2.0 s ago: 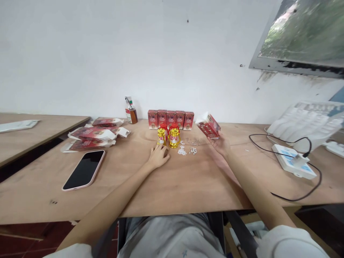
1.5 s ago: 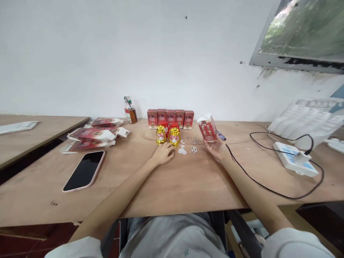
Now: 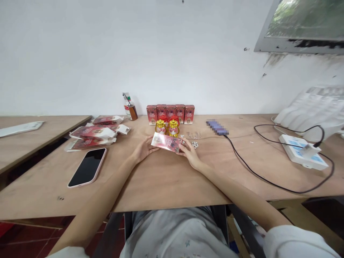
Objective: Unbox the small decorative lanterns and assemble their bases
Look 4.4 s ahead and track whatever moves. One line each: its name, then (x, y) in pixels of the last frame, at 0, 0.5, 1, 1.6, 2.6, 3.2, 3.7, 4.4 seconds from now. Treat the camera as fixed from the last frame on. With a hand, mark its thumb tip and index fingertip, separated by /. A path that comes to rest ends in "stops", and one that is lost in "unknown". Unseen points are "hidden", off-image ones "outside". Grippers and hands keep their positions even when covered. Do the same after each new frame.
red lantern box: (167, 143) (166, 146) (165, 143) (164, 143) (138, 131) (135, 122) (137, 122) (184, 87)
small white lantern: hidden hidden hidden hidden (174, 139) (168, 143) (155, 138) (152, 140)
left hand: (149, 136)/(156, 137) (157, 141)/(158, 141) (151, 136)/(156, 139) (154, 138)/(157, 139) (126, 127)/(130, 129) (121, 131)/(128, 129) (126, 131)/(132, 129) (174, 109)/(169, 100)
right hand: (179, 145)/(179, 138) (179, 150)/(178, 140) (185, 149)/(179, 139) (179, 153)/(177, 146) (185, 145)/(184, 147) (178, 131)/(177, 133) (162, 125)/(162, 122) (180, 92)/(176, 96)

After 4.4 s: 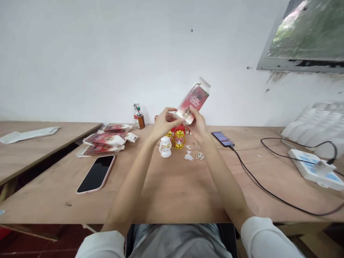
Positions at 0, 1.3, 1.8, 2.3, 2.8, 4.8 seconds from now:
red lantern box: (193, 101) (200, 104) (194, 106) (192, 105) (191, 107) (105, 136)
small white lantern: (166, 147) (166, 147) (166, 147) (166, 147) (166, 147) (174, 146)
left hand: (184, 120)/(179, 112) (183, 122)/(191, 112) (187, 119)/(179, 103) (187, 124)/(184, 108) (176, 127)/(181, 111) unknown
right hand: (190, 105)/(186, 108) (201, 102)/(193, 102) (199, 102)/(189, 102) (196, 104)/(189, 103) (190, 108)/(187, 108) (177, 146)/(183, 143)

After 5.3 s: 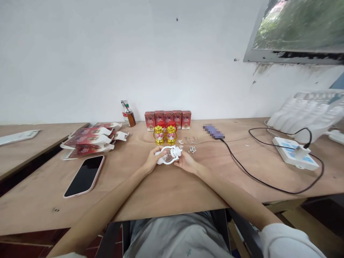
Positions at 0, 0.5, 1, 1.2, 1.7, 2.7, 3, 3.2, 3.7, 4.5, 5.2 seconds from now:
small white lantern: (169, 155) (170, 155) (170, 153) (169, 153) (169, 154) (167, 153) (167, 153) (166, 153) (167, 153) (163, 152) (157, 145)
left hand: (168, 152)/(166, 151) (168, 154)/(168, 151) (169, 152)/(167, 150) (168, 152)/(167, 149) (169, 153)/(167, 150) (166, 151)/(164, 150) (166, 151)/(163, 149) (166, 151)/(163, 149) (163, 151)/(165, 148) (159, 147)/(164, 146) (152, 144)/(151, 142)
right hand: (175, 148)/(174, 151) (180, 147)/(180, 148) (186, 143)/(188, 144) (186, 145)/(190, 147) (182, 152)/(186, 153) (181, 153)/(186, 154) (177, 158)/(182, 157) (177, 157)/(182, 157) (180, 152)/(184, 153) (195, 136)/(196, 141) (185, 145)/(186, 139)

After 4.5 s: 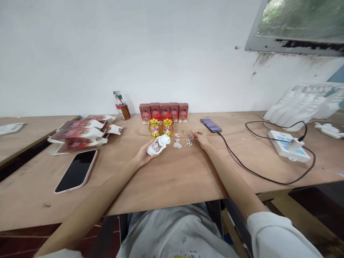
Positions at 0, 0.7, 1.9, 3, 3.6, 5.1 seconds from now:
small white lantern: (158, 145) (152, 138) (163, 146) (153, 141) (158, 144) (161, 147)
left hand: (154, 141)/(160, 140) (147, 137)/(145, 136) (164, 154)/(159, 142) (154, 146)/(150, 138) (157, 148)/(155, 141) (159, 153)/(161, 142)
right hand: (191, 130)/(193, 134) (180, 138)/(182, 132) (170, 152)/(167, 147) (184, 136)/(184, 137) (183, 136)/(182, 137) (163, 155)/(162, 146)

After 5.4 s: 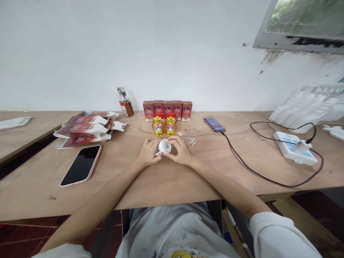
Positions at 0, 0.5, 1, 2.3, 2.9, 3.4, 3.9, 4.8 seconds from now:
small white lantern: (164, 147) (165, 149) (164, 146) (164, 147) (164, 146) (163, 144) (163, 144) (150, 134)
left hand: (163, 152)/(164, 144) (163, 154)/(164, 145) (163, 151)/(163, 143) (164, 153)/(164, 143) (163, 151)/(164, 143) (163, 150)/(162, 139) (163, 149)/(171, 144) (155, 138)/(163, 134)
right hand: (164, 154)/(165, 145) (165, 156)/(167, 147) (175, 139)/(174, 142) (169, 149)/(168, 149) (171, 144)/(171, 145) (168, 150)/(166, 149) (171, 147)/(168, 147) (202, 128)/(201, 133)

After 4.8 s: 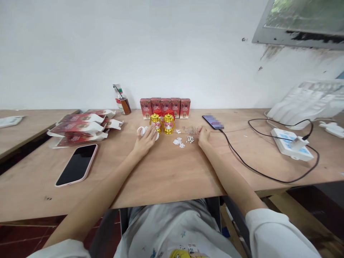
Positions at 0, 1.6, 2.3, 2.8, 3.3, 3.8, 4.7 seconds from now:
small white lantern: (147, 133) hidden (154, 131) (156, 131) (156, 131) (156, 131) (162, 140)
red lantern box: (146, 108) (146, 108) (146, 108) (146, 108) (146, 107) (129, 113) (159, 125)
right hand: (200, 126)/(199, 131) (183, 134)/(184, 129) (185, 132)/(184, 128) (185, 131)/(186, 127) (186, 131)/(184, 127) (185, 132)/(183, 127) (169, 139)/(172, 127)

